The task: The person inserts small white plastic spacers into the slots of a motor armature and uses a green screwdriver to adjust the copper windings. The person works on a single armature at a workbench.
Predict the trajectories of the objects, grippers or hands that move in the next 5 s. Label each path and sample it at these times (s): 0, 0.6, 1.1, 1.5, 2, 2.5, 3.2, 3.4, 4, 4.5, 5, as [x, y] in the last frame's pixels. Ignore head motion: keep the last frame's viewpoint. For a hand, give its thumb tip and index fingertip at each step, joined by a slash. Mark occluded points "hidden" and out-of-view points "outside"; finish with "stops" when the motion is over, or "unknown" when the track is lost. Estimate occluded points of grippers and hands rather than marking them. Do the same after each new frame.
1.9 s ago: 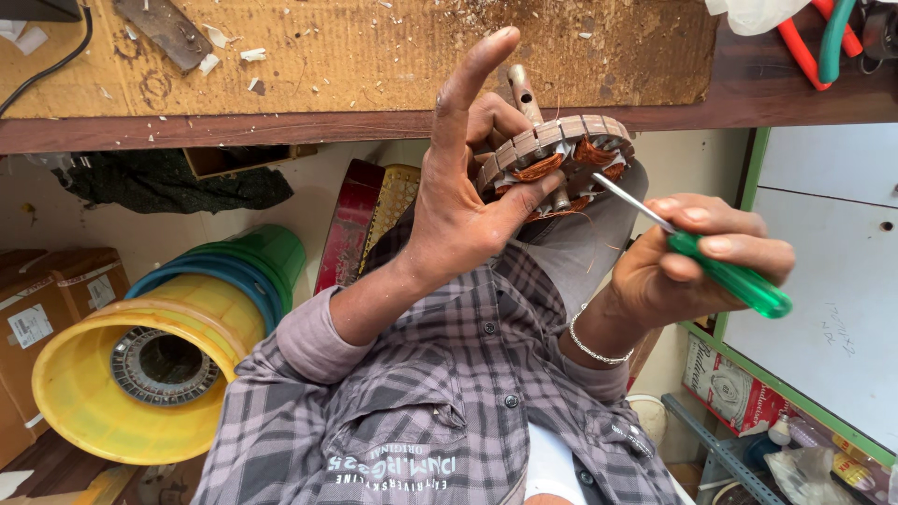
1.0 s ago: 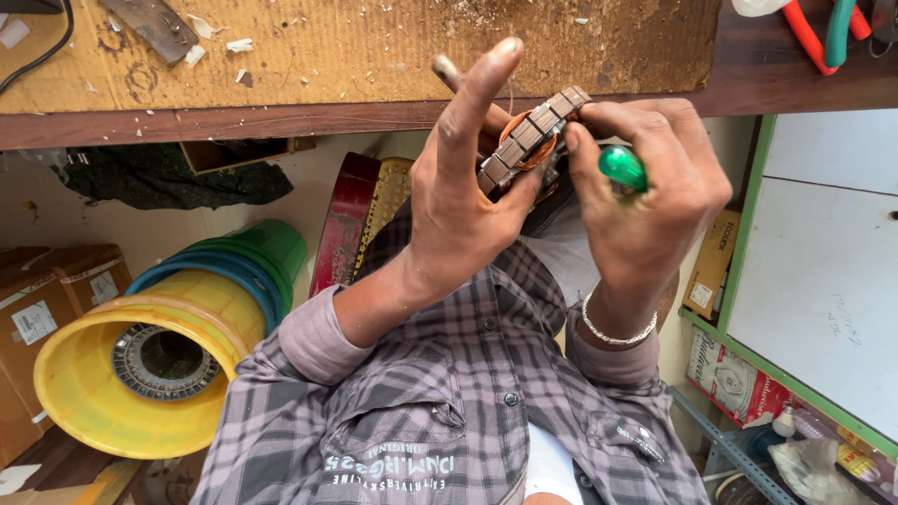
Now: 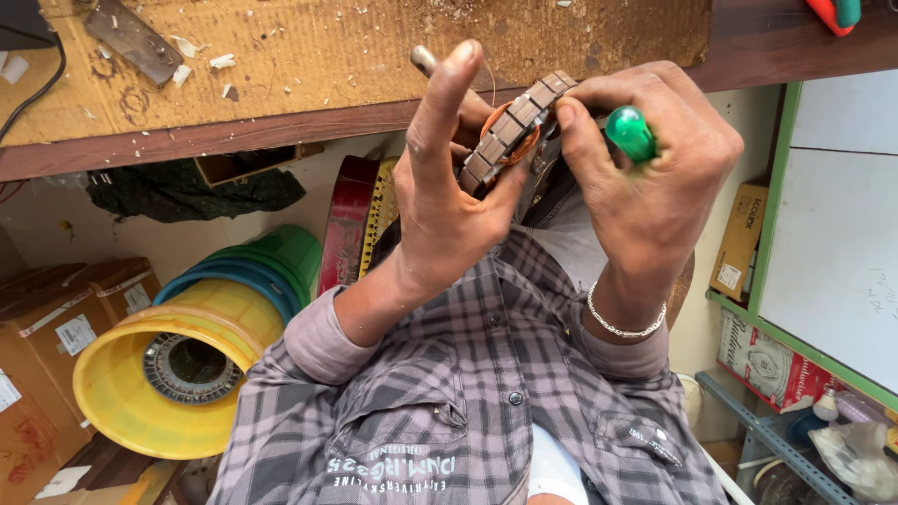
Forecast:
motor armature with copper windings: [516, 132] [538, 130] [482, 107] [469, 96] [465, 109] [474, 115] [475, 122] [473, 127] [480, 136] [491, 130] [478, 123]
green-handled screwdriver: [629, 133] [703, 163] [697, 146] [705, 153] [574, 191] [556, 199] [525, 227] [522, 227] [540, 238] [606, 211] [618, 260]
left hand: [535, 145]/[461, 35] [534, 137]/[416, 11] [472, 109]/[321, 3] [463, 97]/outside [464, 112]/[290, 11] [457, 114]/[288, 17] [458, 133]/[264, 46] [458, 139]/[268, 54] [465, 152]/[272, 81] [477, 147]/[298, 73] [452, 130]/[256, 46]
right hand: [569, 103]/[584, 96] [661, 143]/[654, 116] [767, 146]/[714, 130] [722, 211]/[728, 149] [549, 206]/[614, 190] [540, 214]/[581, 223] [503, 241]/[544, 257] [499, 242]/[540, 257] [522, 243]/[576, 270] [587, 218]/[650, 206] [605, 271]/[670, 255]

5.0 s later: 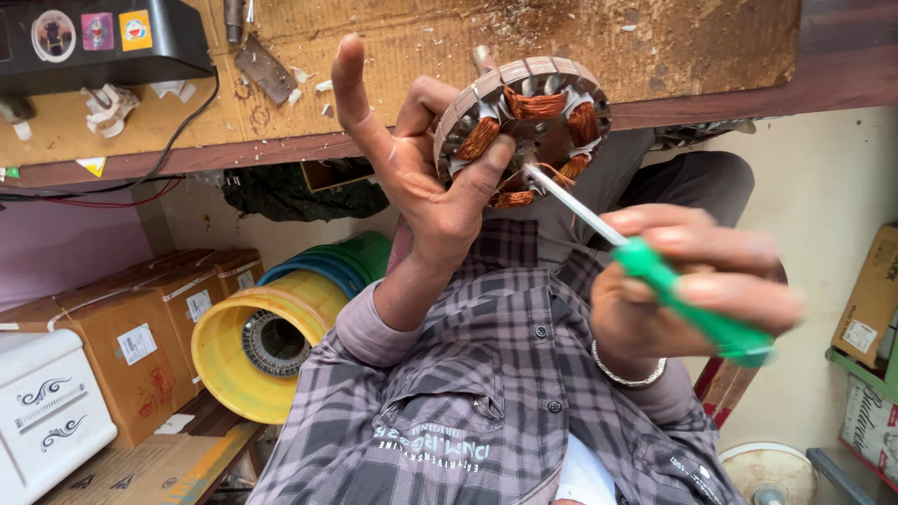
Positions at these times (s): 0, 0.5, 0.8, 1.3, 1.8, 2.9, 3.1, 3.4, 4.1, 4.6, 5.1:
motor armature with copper windings: [522, 132] [523, 121] [518, 132] [525, 142] [541, 159] [540, 151] [535, 147] [533, 138] [513, 48] [544, 43] [556, 34]
green-handled screwdriver: [645, 262] [776, 259] [673, 288] [699, 273] [681, 227] [788, 156] [775, 160] [750, 177] [706, 172] [688, 145] [709, 113]
left hand: [501, 138]/[344, 69] [503, 128]/[351, 50] [501, 142]/[344, 68] [511, 160]/[351, 87] [533, 181]/[374, 115] [521, 151]/[377, 48] [517, 140]/[378, 35] [516, 125]/[396, 27] [518, 66]/[406, 15] [563, 76]/[466, 13] [545, 99]/[501, 9]
right hand: [631, 272]/[700, 260] [777, 295]/[811, 227] [670, 321]/[725, 266] [698, 309]/[745, 247] [673, 260]/[719, 204] [824, 178]/[785, 165] [820, 176]/[779, 166] [743, 204]/[776, 161] [680, 184]/[738, 158] [659, 148]/[706, 135] [684, 113]/[733, 98]

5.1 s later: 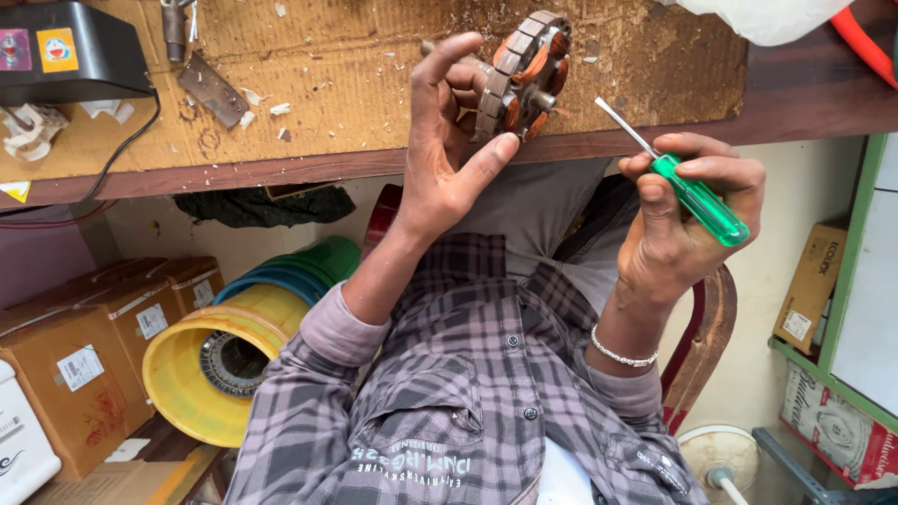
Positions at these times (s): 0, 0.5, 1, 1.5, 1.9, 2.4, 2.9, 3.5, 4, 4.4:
motor armature with copper windings: [523, 81] [522, 80] [523, 75] [514, 84] [503, 83] [507, 83] [510, 83] [509, 82] [513, 78] [516, 75]
green-handled screwdriver: [671, 171] [614, 138] [629, 111] [606, 103] [597, 95] [564, 146] [543, 165] [559, 145] [576, 116] [562, 126]
left hand: [513, 142]/[468, 55] [506, 140]/[481, 68] [499, 138]/[473, 66] [482, 150]/[460, 76] [475, 148]/[450, 73] [479, 146]/[454, 69] [480, 144]/[455, 67] [478, 140]/[453, 65] [484, 141]/[460, 64] [484, 139]/[466, 63]
right hand: [648, 174]/[693, 155] [607, 144]/[643, 117] [630, 109]/[647, 85] [597, 112]/[616, 91] [584, 95]/[597, 75] [549, 153]/[578, 137] [525, 166]/[553, 173] [569, 191]/[561, 156] [571, 121]/[580, 110] [563, 139]/[582, 121]

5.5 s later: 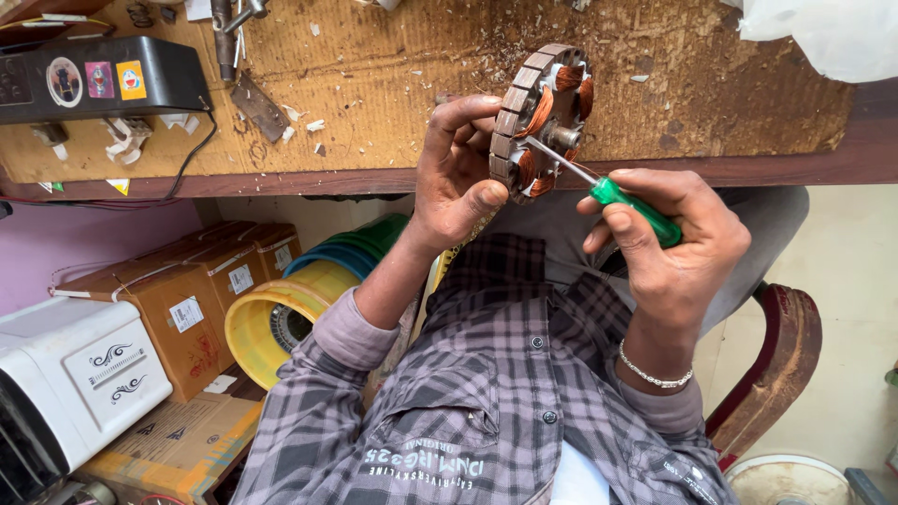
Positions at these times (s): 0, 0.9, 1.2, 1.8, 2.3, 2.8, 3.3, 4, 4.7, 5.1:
green-handled screwdriver: [605, 191] [595, 193] [589, 201] [598, 192] [586, 186] [596, 181] [600, 177] [606, 189] [679, 127] [609, 118]
left hand: [497, 197]/[491, 102] [502, 197]/[494, 108] [499, 195]/[491, 101] [501, 193]/[491, 103] [498, 195]/[490, 101] [498, 193]/[489, 100] [500, 194]/[490, 105] [497, 191]/[486, 104] [513, 191]/[487, 94] [519, 200]/[500, 95]
right hand: [610, 200]/[619, 183] [600, 200]/[610, 180] [597, 209]/[601, 186] [610, 195]/[610, 173] [598, 194]/[602, 172] [611, 188]/[612, 164] [616, 183]/[612, 160] [629, 209]/[630, 180] [591, 128]/[634, 76] [538, 118]/[567, 90]

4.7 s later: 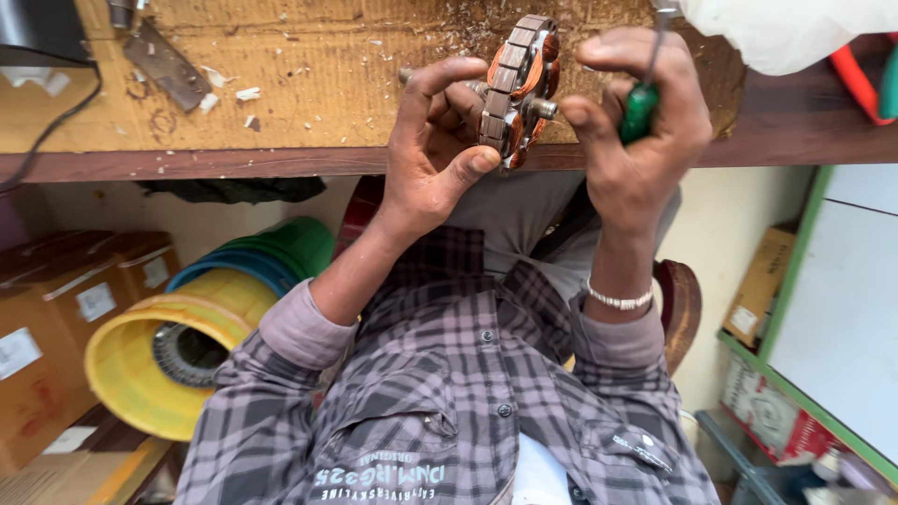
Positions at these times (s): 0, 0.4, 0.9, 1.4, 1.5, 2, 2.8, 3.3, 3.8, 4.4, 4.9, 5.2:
motor armature with copper windings: [519, 94] [514, 89] [517, 83] [525, 81] [518, 72] [532, 46] [508, 34] [510, 41] stops
green-handled screwdriver: [644, 95] [591, 85] [585, 77] [641, 47] [638, 65] [651, 126] [596, 102] [571, 81] [563, 64] [568, 35] [567, 20] [564, 26]
left hand: [496, 159]/[464, 67] [504, 167]/[479, 68] [505, 167]/[490, 66] [513, 155]/[478, 62] [507, 141]/[459, 55] [523, 101]/outside [517, 131]/outside [512, 145]/[489, 2] [512, 147]/[491, 6] [519, 131]/outside [516, 118]/outside [512, 120]/outside
right hand: [571, 96]/[603, 52] [524, 86]/[551, 60] [519, 92]/[549, 67] [630, 48]/[603, 18] [668, 74]/[637, 20] [635, 142]/[654, 117] [569, 112]/[601, 80] [545, 94]/[573, 59] [558, 80]/[574, 53] [583, 63]/[582, 26] [572, 41]/[579, 9] [593, 49]/[587, 23]

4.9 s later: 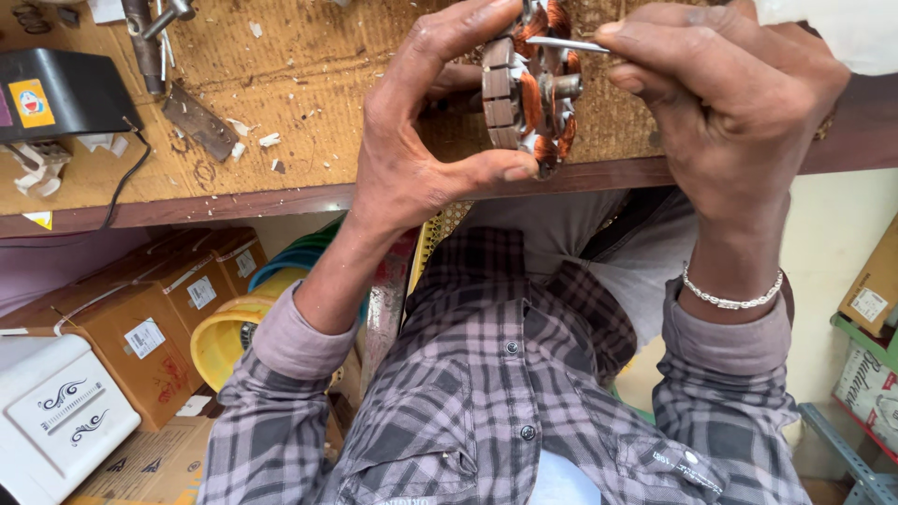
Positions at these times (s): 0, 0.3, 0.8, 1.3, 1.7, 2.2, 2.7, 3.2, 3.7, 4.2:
motor armature with copper windings: [529, 81] [525, 85] [533, 99] [543, 107] [548, 86] [561, 121] [562, 213] [522, 153] [514, 122] [520, 119]
green-handled screwdriver: [606, 49] [600, 61] [698, 183] [713, 181] [721, 105] [691, 75] [704, 205] [716, 182] [628, 219] [600, 212]
left hand: [540, 176]/[496, 20] [535, 177]/[492, 22] [527, 230]/[446, 10] [549, 213]/[453, 20] [528, 155]/outside [488, 136]/outside [535, 195]/[529, 131] [516, 162]/[495, 103] [508, 134]/[465, 83] [509, 133]/[481, 89]
right hand: [613, 74]/[621, 34] [639, 93]/[633, 52] [683, 188]/[690, 146] [761, 186]/[712, 156] [690, 132]/[703, 25] [618, 132]/[624, 83] [634, 221]/[644, 180] [690, 222]/[702, 89] [619, 225]/[640, 203] [579, 208]/[614, 197]

